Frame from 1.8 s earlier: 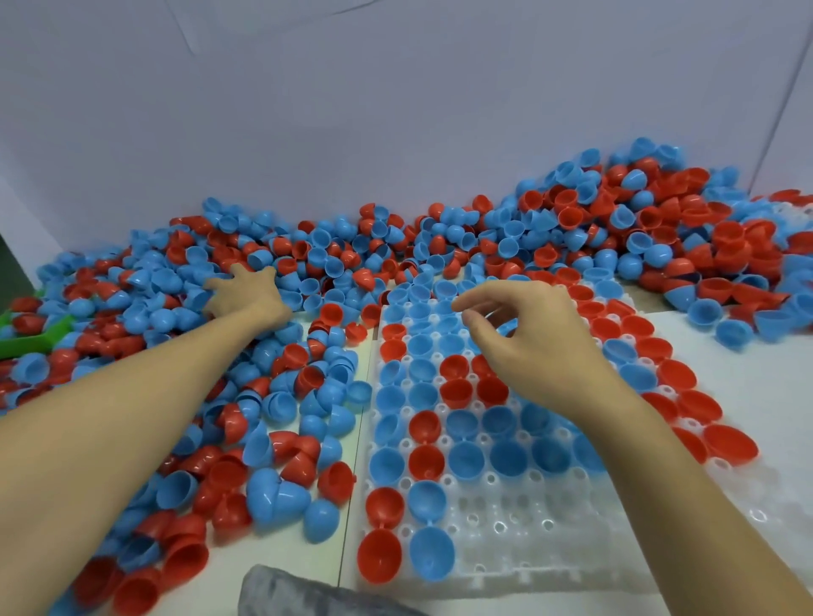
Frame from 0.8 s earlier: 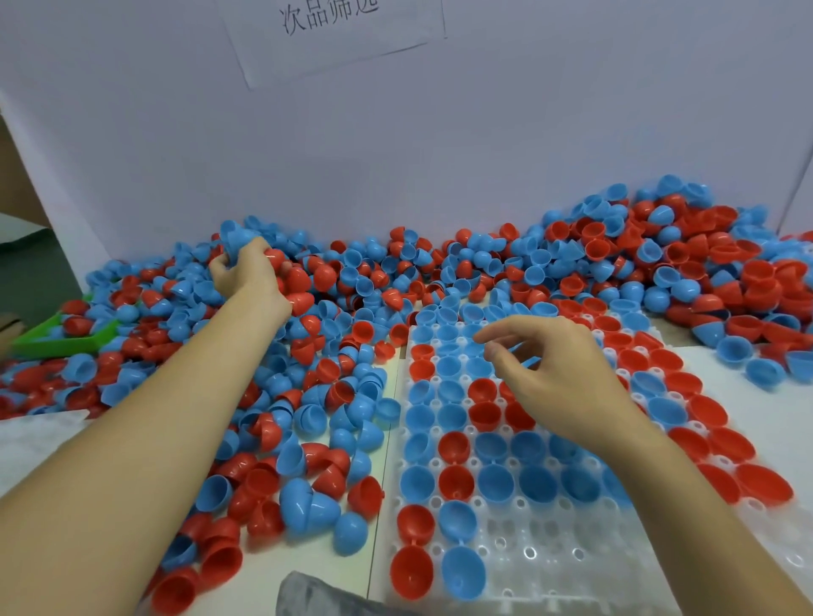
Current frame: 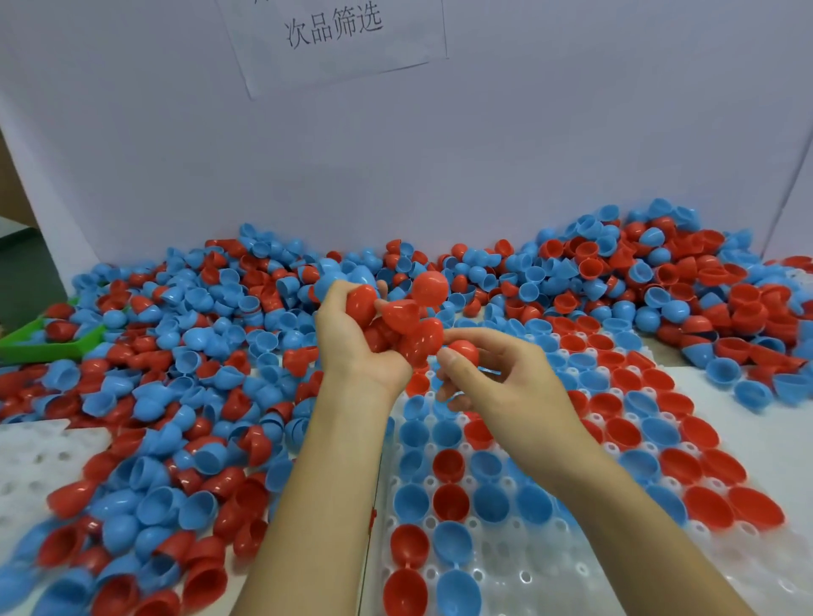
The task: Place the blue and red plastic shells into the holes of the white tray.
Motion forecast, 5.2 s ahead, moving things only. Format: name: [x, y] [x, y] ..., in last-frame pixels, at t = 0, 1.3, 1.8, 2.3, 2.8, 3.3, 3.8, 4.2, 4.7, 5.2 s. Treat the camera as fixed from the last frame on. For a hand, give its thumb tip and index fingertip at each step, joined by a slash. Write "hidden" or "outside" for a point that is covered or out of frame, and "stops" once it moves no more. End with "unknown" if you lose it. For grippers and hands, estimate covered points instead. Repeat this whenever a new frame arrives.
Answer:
handful of red and blue shells: [387, 311] [362, 333] [366, 350] [363, 340] [369, 338] [379, 342] [397, 354] [398, 356] [407, 363] [391, 358]
red hinged plastic shell: hidden [417, 366] [443, 393] [493, 546] [499, 579] stops
red hinged plastic shell: hidden hidden hidden hidden hidden hidden [424, 357] [420, 354] [477, 312] [546, 571]
left hand: [377, 288]/[372, 309] [348, 320]/[320, 314] [352, 332]/[328, 326] [357, 329]/[332, 325] [364, 330]/[338, 320] [371, 328]/[351, 317] [402, 335]/[393, 357] [411, 332]/[405, 347] [413, 334]/[417, 340] [396, 328]/[399, 336]
right hand: [442, 349]/[431, 343] [426, 355]/[411, 358] [445, 394]/[437, 391] [488, 542]/[504, 549] [484, 589]/[492, 559] [457, 376]/[456, 385] [429, 368]/[422, 341] [427, 362]/[419, 341] [474, 310]/[474, 309] [536, 576]/[541, 560]

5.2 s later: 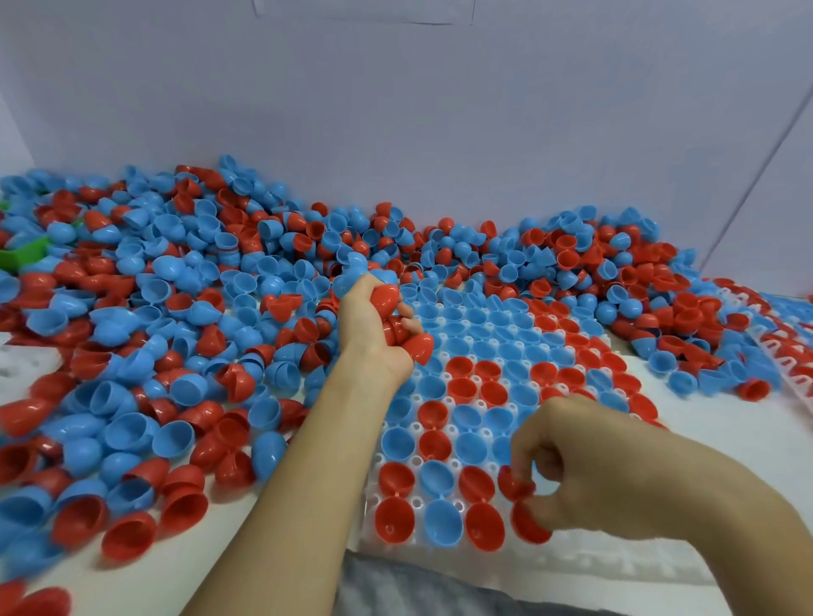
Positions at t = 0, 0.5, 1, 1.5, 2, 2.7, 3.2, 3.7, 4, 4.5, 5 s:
handful of red and blue shells: [387, 312] [389, 313] [402, 311] [407, 305] [406, 300] [416, 303] [453, 302] [455, 312] [453, 312] [418, 290] [455, 297]
red hinged plastic shell: hidden hidden [437, 335] [448, 339] [548, 425] [559, 518] stops
red hinged plastic shell: hidden hidden hidden hidden hidden hidden hidden [495, 333] [506, 335] [594, 319] [515, 320]
left hand: [396, 284]/[399, 292] [399, 286]/[401, 293] [412, 287]/[418, 299] [417, 282]/[425, 295] [420, 282]/[428, 295] [433, 286]/[436, 296] [476, 278]/[472, 295] [491, 303]/[485, 299] [482, 311]/[463, 284] [447, 301]/[425, 268] [484, 313]/[466, 273]
right hand: [513, 511]/[519, 497] [508, 493]/[496, 471] [434, 347]/[441, 326] [454, 344]/[437, 316] [541, 421]/[536, 416] [558, 479]/[533, 468] [447, 356]/[459, 350] [513, 326]/[514, 321] [530, 325]/[538, 315] [601, 335]/[599, 329] [511, 329]/[531, 313]

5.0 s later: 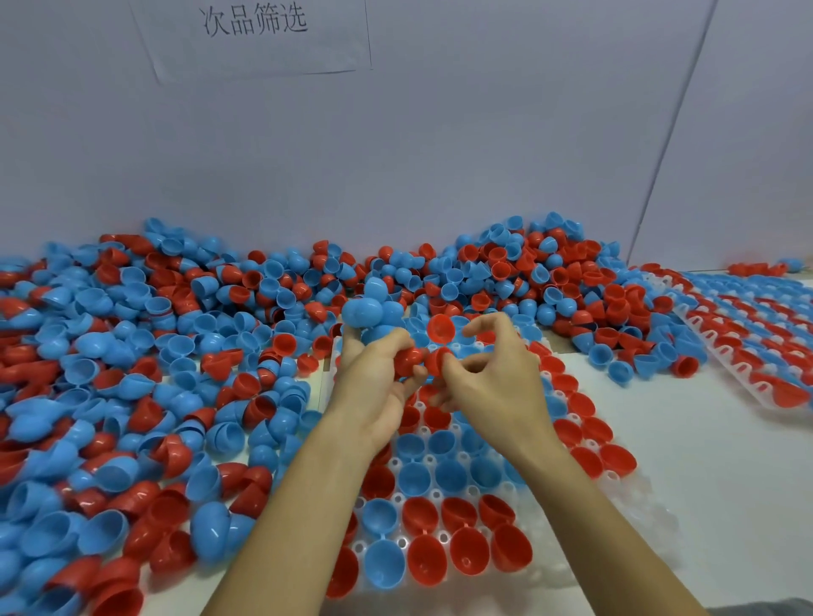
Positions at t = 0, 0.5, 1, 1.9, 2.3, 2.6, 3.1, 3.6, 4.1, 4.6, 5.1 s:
handful of red and blue shells: [384, 330] [380, 334] [385, 330] [418, 345] [417, 348] [415, 350] [393, 345] [381, 336] [411, 347] [417, 349] [419, 352]
red hinged plastic shell: [440, 345] [470, 374] [543, 528] stops
blue hinged plastic shell: hidden hidden hidden hidden hidden hidden [405, 323] [413, 307] [486, 331] [584, 529] [584, 526]
left hand: [415, 341]/[391, 305] [408, 343]/[384, 305] [414, 341]/[391, 299] [420, 304]/[438, 318] [412, 302]/[442, 330] [410, 299]/[435, 320] [389, 301]/[422, 320] [389, 301]/[403, 301] [426, 320]/[441, 316] stops
right hand: [440, 353]/[455, 335] [473, 371]/[470, 370] [534, 518]/[527, 506] [432, 310]/[435, 273] [434, 324]/[438, 296] [428, 312]/[432, 313] [424, 313]/[408, 307] [427, 277]/[431, 320] [475, 333]/[476, 342] [570, 512]/[560, 500] [566, 523]/[546, 497]

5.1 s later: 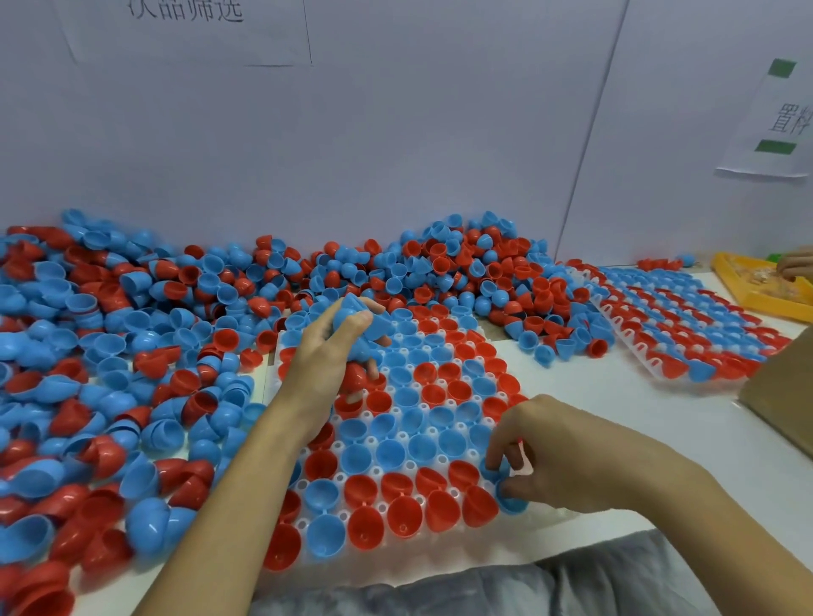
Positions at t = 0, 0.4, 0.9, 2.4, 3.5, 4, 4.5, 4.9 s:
handful of red and blue shells: [360, 340] [365, 346] [363, 366] [367, 364] [290, 346] [282, 349] [280, 349] [310, 375]
blue hinged plastic shell: hidden [394, 323] [393, 342] [535, 476] stops
blue hinged plastic shell: hidden hidden hidden [378, 328] [565, 474] stops
left hand: [367, 310]/[383, 311] [373, 306]/[401, 298] [382, 326]/[403, 355] [380, 301]/[407, 341] [280, 300]/[310, 305] [276, 307]/[300, 309] [256, 303]/[293, 308] [341, 306]/[349, 334]
right hand: [490, 485]/[475, 465] [420, 306]/[410, 319] [407, 334]/[387, 325] [384, 299]/[380, 326] [548, 480]/[541, 467] [437, 360]/[425, 355] [368, 370]/[362, 342] [366, 346]/[357, 306]

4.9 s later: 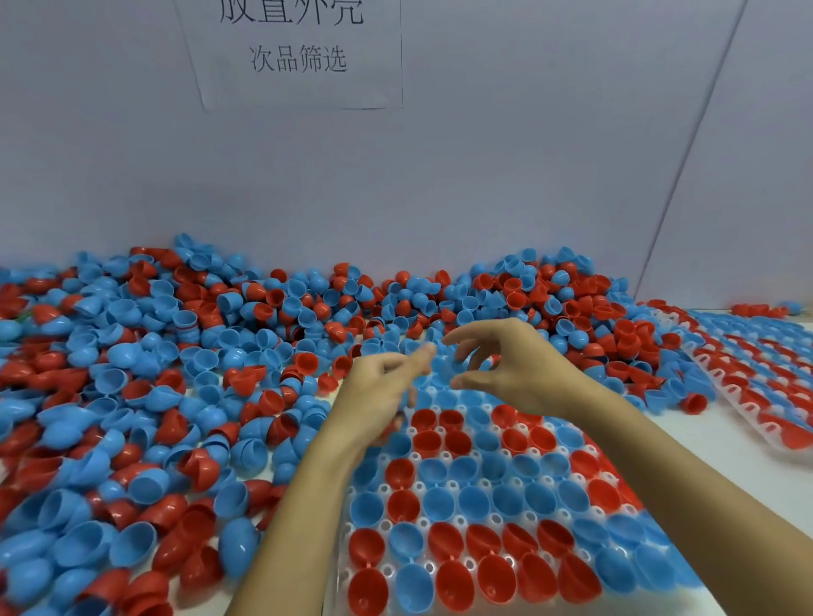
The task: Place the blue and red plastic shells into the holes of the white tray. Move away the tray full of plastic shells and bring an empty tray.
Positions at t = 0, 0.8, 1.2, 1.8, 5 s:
white tray with red and blue shells: [480, 457] [480, 457] [480, 457] [500, 448] hidden
red hinged plastic shell: [450, 566] [450, 566] [450, 566] [468, 544] hidden
red hinged plastic shell: [490, 561] [490, 561] [490, 561] [507, 543] hidden
red hinged plastic shell: [528, 560] [528, 560] [528, 560] [546, 541] hidden
red hinged plastic shell: [568, 560] [568, 560] [568, 560] [585, 540] hidden
blue hinged plastic shell: [603, 554] [603, 554] [603, 554] [621, 533] hidden
blue hinged plastic shell: [640, 550] [640, 550] [640, 550] [659, 528] hidden
blue hinged plastic shell: [677, 552] [677, 552] [677, 552] [694, 523] hidden
left hand: [430, 342]/[432, 370] [356, 373]/[341, 395] [351, 400]/[338, 417] [364, 331]/[350, 347] unknown
right hand: [449, 383]/[441, 341] [575, 381]/[564, 377] [636, 461]/[634, 485] [641, 461]/[623, 479] unknown

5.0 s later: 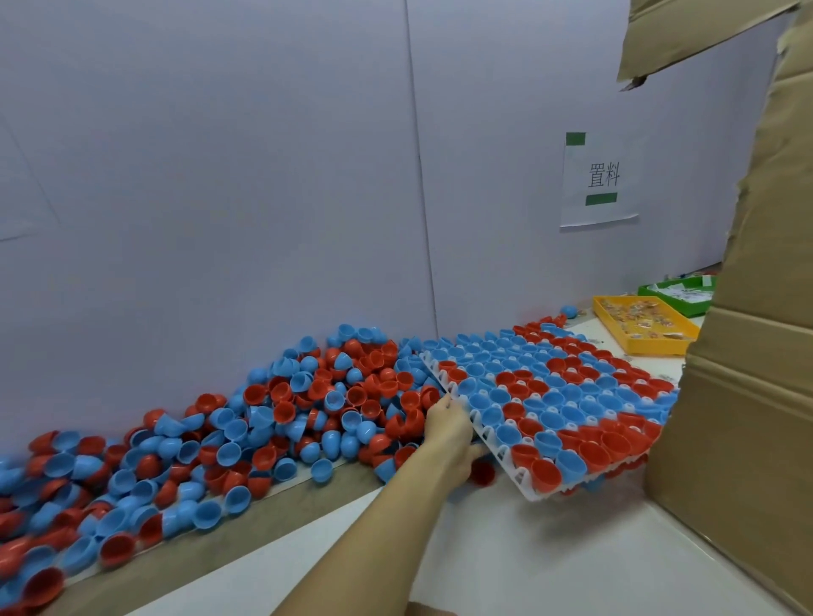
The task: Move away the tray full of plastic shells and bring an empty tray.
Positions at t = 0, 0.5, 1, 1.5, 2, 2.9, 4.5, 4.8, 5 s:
empty white perforated tray: hidden hidden hidden hidden hidden hidden hidden [44, 531] [30, 574]

